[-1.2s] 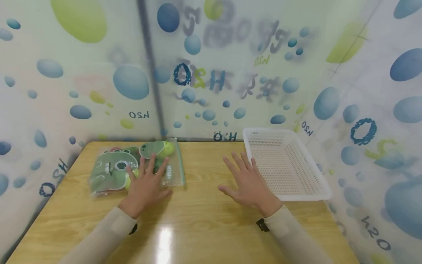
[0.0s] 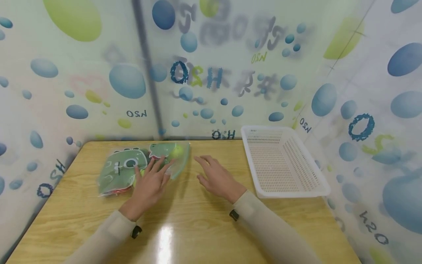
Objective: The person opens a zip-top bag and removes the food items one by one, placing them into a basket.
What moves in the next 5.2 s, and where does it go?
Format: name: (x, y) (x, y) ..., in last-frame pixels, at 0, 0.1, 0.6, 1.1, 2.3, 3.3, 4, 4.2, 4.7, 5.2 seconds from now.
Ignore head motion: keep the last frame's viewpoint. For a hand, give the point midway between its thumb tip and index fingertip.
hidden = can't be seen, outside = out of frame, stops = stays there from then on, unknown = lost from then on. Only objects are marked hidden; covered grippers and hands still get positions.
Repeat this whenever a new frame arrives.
green printed zip-top bag: (142, 167) (144, 168) (155, 169) (161, 170) (175, 163) (164, 162) (161, 163) (161, 163) (162, 163) (166, 161)
green pear: (177, 151) (180, 153) (191, 162) (195, 171) (204, 178) hidden hidden hidden hidden (184, 175)
left hand: (168, 165) (170, 166) (179, 174) (182, 178) (175, 176) (191, 183) (193, 180) (193, 180) (184, 179) (170, 179)
right hand: (193, 166) (192, 165) (193, 161) (195, 167) (203, 177) (199, 183) (195, 181) (194, 181) (198, 178) (204, 175)

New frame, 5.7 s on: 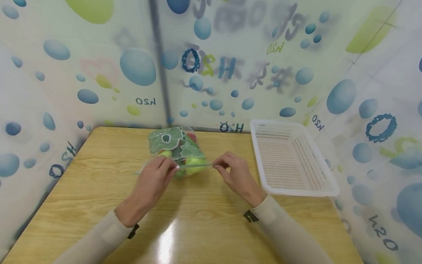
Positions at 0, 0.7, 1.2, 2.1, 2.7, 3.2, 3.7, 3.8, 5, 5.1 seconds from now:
green pear: (194, 164) (204, 160) (204, 160) (205, 161) stops
green pear: (165, 155) (169, 161) (169, 161) hidden hidden hidden (180, 173) stops
dark green avocado: hidden (186, 167) (186, 168) (186, 168) (188, 170) (189, 170) (193, 172) stops
left hand: (172, 169) (148, 167) (150, 170) (187, 162) (189, 162) (183, 155) (178, 157) stops
right hand: (210, 166) (222, 160) (221, 160) (220, 162) (221, 163) (220, 162) (217, 157) (215, 159) (201, 163) (201, 164)

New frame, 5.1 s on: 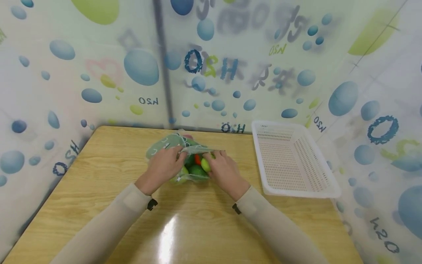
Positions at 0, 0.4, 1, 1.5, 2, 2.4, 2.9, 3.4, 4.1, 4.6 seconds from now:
green pear: (207, 164) (208, 163) (219, 149) (246, 131) (269, 129) (273, 139) (270, 149) (270, 154) stops
left hand: (181, 155) (179, 158) (179, 159) (179, 161) (178, 161) stops
right hand: (202, 164) (203, 164) (214, 149) (240, 129) (265, 126) (273, 139) (271, 145) (264, 135) (228, 145) (194, 169)

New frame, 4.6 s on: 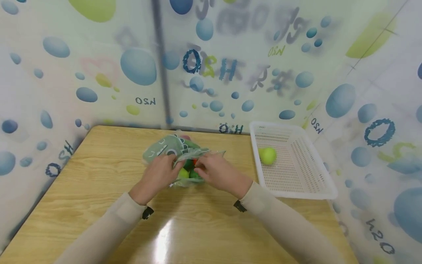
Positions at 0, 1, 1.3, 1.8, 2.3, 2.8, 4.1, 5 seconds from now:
green pear: (183, 174) (184, 175) (184, 175) (185, 175) (187, 176) (192, 174) (228, 155) (271, 135)
left hand: (176, 166) (174, 164) (174, 161) (174, 167) (174, 170) (176, 162) (178, 160) (184, 159)
right hand: (192, 170) (179, 176) (178, 175) (179, 175) (183, 176) (188, 174) (225, 154) (270, 131)

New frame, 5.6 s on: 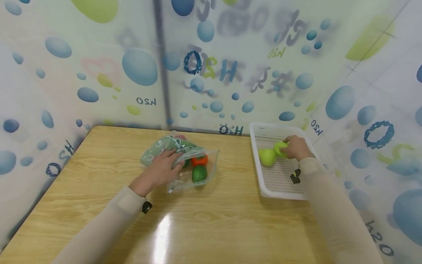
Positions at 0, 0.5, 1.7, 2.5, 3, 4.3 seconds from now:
right hand: (279, 146) (279, 146) (213, 158) (190, 176) stops

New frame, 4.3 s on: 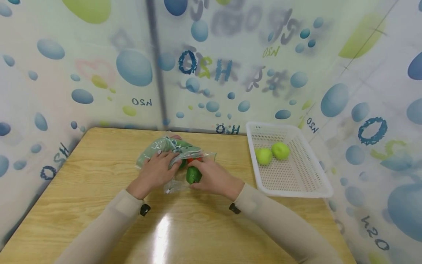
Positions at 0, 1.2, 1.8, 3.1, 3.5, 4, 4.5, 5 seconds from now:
dark green avocado: (193, 175) (221, 151) (249, 139) (258, 141) stops
right hand: (186, 176) (212, 153) (241, 138) (254, 136) (240, 137) (211, 156) (190, 169) (190, 160)

